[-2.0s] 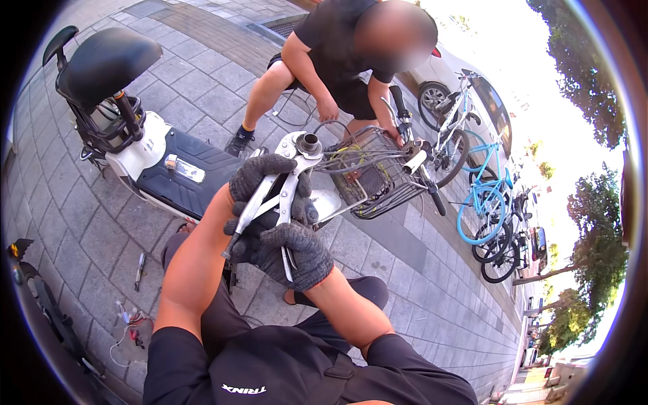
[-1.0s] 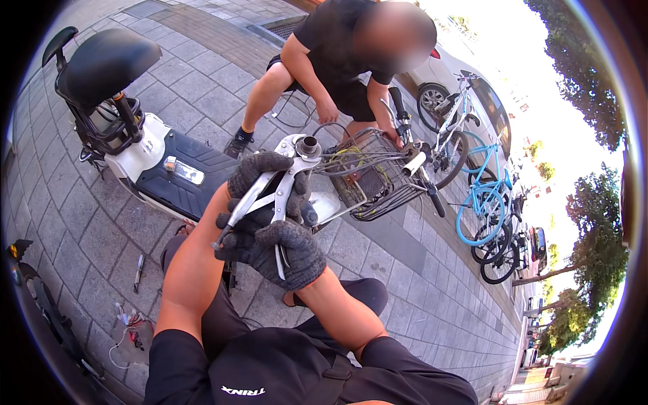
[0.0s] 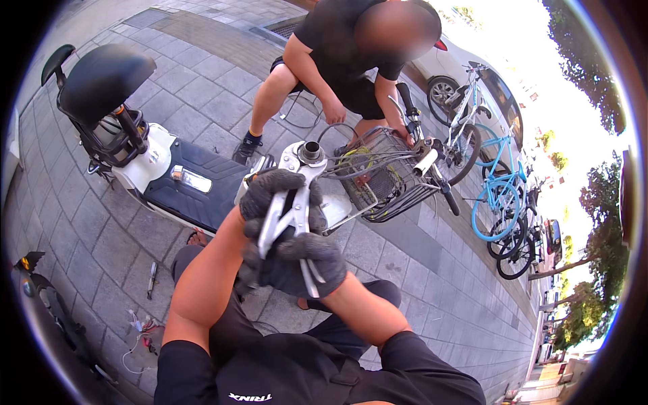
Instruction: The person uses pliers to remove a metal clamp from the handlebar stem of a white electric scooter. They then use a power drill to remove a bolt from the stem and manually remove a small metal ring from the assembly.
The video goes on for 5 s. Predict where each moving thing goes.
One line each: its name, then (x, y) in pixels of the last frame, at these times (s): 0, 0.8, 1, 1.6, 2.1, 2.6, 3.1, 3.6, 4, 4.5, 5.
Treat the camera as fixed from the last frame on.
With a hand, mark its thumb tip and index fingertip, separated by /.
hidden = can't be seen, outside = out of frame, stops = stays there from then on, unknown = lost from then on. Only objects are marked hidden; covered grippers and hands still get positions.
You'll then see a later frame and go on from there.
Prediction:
silver locking pliers: (291, 200) (282, 201) (272, 200) (286, 202) (292, 204) (272, 196) (321, 203) (281, 207) (278, 202) stops
left hand: (291, 181)/(315, 191) (287, 177)/(308, 193) (271, 179)/(286, 183) (297, 181)/(316, 183) (301, 183)/(317, 188) (284, 168)/(300, 175) (324, 192)/(341, 191) (291, 187)/(311, 199) (290, 170)/(311, 186) (289, 169)/(308, 186) (291, 173)/(313, 188)
right hand: (293, 248)/(252, 224) (272, 239)/(238, 215) (257, 235)/(232, 206) (289, 244)/(257, 218) (293, 244)/(254, 227) (251, 231)/(233, 208) (350, 234)/(310, 216) (284, 267)/(246, 240) (283, 262)/(244, 228) (265, 256)/(236, 216) (274, 259)/(236, 224)

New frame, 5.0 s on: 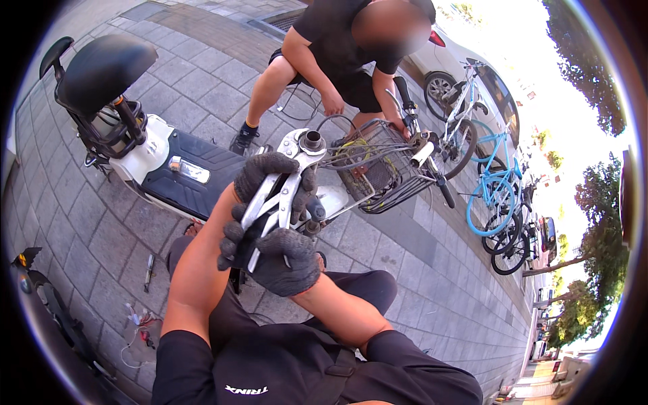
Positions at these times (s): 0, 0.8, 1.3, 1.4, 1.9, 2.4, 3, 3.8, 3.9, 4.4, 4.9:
silver locking pliers: (277, 189) (286, 192) (329, 190) (323, 192) (280, 189) (292, 193) (338, 185) (279, 192) stops
left hand: (292, 163)/(313, 178) (296, 136)/(303, 134) (293, 132)/(299, 127) (293, 131)/(299, 127) (296, 127)/(304, 122) (295, 124)/(303, 118) (284, 135)/(289, 128) (283, 138)/(290, 131) (284, 138)/(290, 130) (286, 132)/(292, 125) (286, 132)/(293, 125)
right hand: (275, 246)/(238, 211) (279, 247)/(241, 210) (377, 233)/(319, 225) (364, 238)/(304, 226) (278, 239)/(240, 204) (306, 243)/(259, 214) (355, 232)/(312, 215) (270, 240)/(240, 212) (268, 242)/(240, 212) (269, 233)/(244, 201) (261, 235)/(239, 202)

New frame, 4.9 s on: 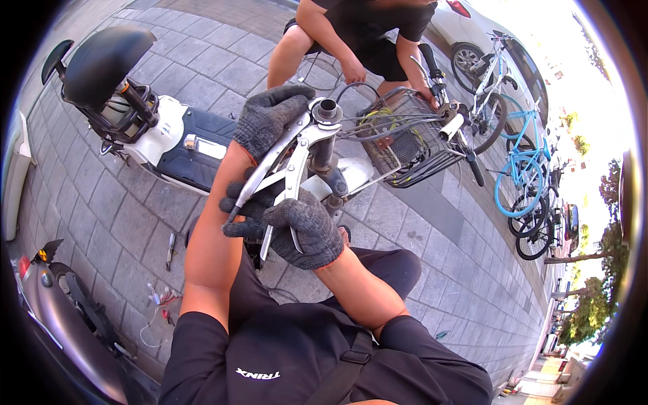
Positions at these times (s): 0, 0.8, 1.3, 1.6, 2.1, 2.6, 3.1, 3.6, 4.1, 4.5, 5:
silver locking pliers: (287, 166) (284, 163) (351, 164) (303, 175) (328, 234) (319, 259) (310, 278) stops
silver ring nut: (327, 113) (328, 115) (335, 114) (330, 118) (324, 111) (317, 105) (315, 106) (321, 111) (295, 108) (310, 108) (291, 98)
left hand: (302, 101)/(309, 94) (302, 99)/(310, 94) (310, 111)/(313, 104) (297, 111)/(302, 104) (333, 118)/(337, 104) (336, 113)/(320, 100) (332, 114)/(313, 101) (331, 119)/(328, 98) (314, 101)/(301, 103) (314, 123)/(310, 83) (300, 106)/(283, 77)
right hand: (272, 216)/(248, 180) (265, 210)/(245, 176) (383, 208)/(336, 193) (310, 235)/(283, 202) (327, 283)/(312, 269) (307, 273)/(304, 275) (310, 245)/(316, 242) (318, 200)/(326, 179) (311, 192)/(314, 182) (306, 189)/(312, 180) (303, 188)/(310, 180)

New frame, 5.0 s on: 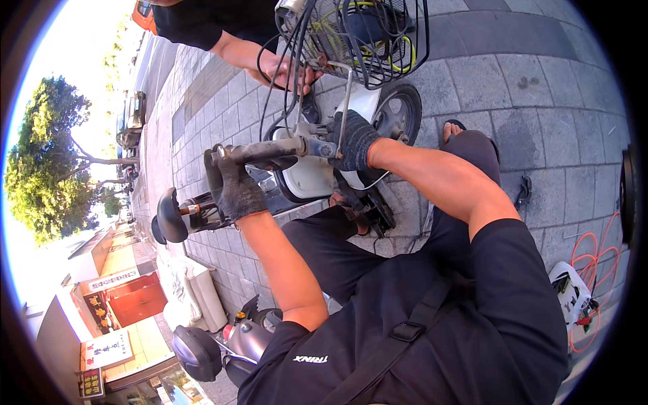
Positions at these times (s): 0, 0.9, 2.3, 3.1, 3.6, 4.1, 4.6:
silver ring nut: (222, 155) (226, 158) (226, 156) (227, 158) (233, 149) (245, 144) (240, 141)
left hand: (223, 160)/(210, 149) (222, 153)/(226, 147) (226, 151)/(215, 152) (225, 151)/(231, 143) (229, 148)/(237, 129) (245, 132)/(241, 135) (249, 126)/(249, 123)
right hand: (333, 159)/(336, 145) (337, 157)/(337, 143) (337, 159)/(332, 144) (340, 156)/(336, 146) (345, 144)/(348, 137) stops

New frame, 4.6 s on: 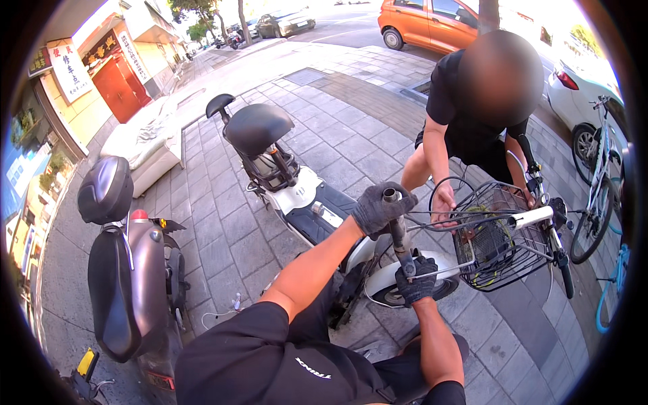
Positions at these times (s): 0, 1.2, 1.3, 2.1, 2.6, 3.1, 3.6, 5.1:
silver ring nut: (391, 196) (379, 193) (379, 192) (384, 192) (380, 193) (377, 193) (376, 193) (388, 198)
left hand: (411, 204)/(407, 198) (392, 177)/(384, 184) (391, 176)/(383, 183) (390, 198)/(395, 194) (391, 195)/(393, 191) (396, 189)/(390, 190) (396, 188)/(388, 189) (397, 200)/(402, 197)
right hand: (401, 272)/(407, 271) (390, 264)/(396, 262) (390, 264)/(396, 262) (384, 263)/(395, 257) (395, 263)/(404, 250) (394, 272)/(402, 262) stops

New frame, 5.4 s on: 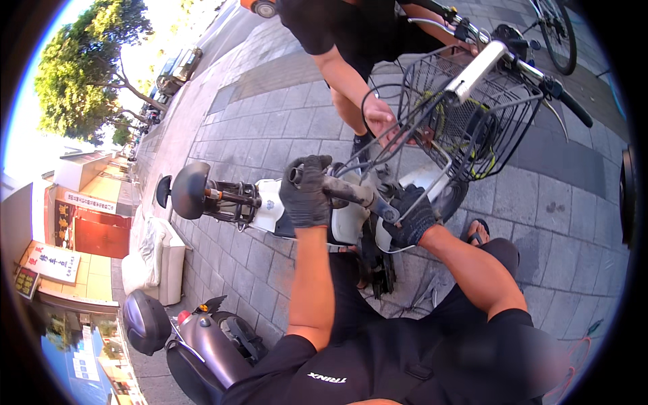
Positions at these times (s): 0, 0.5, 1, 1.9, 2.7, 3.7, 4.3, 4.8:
silver ring nut: (300, 176) (303, 175) (304, 174) (314, 167) (321, 170) (309, 177) (299, 175) hidden
left hand: (314, 157)/(313, 158) (323, 162)/(323, 159) (324, 172)/(325, 170) (324, 149)/(321, 157) (340, 169)/(334, 160) (328, 164)/(323, 162) (302, 174)/(304, 161) (292, 157)/(289, 147)
right hand: (388, 218)/(386, 203) (391, 220)/(393, 211) (391, 220)/(396, 213) (393, 218)/(397, 213) (416, 215)/(413, 216) (357, 183)/(364, 197) (353, 180)/(358, 188) (342, 175)/(352, 190)

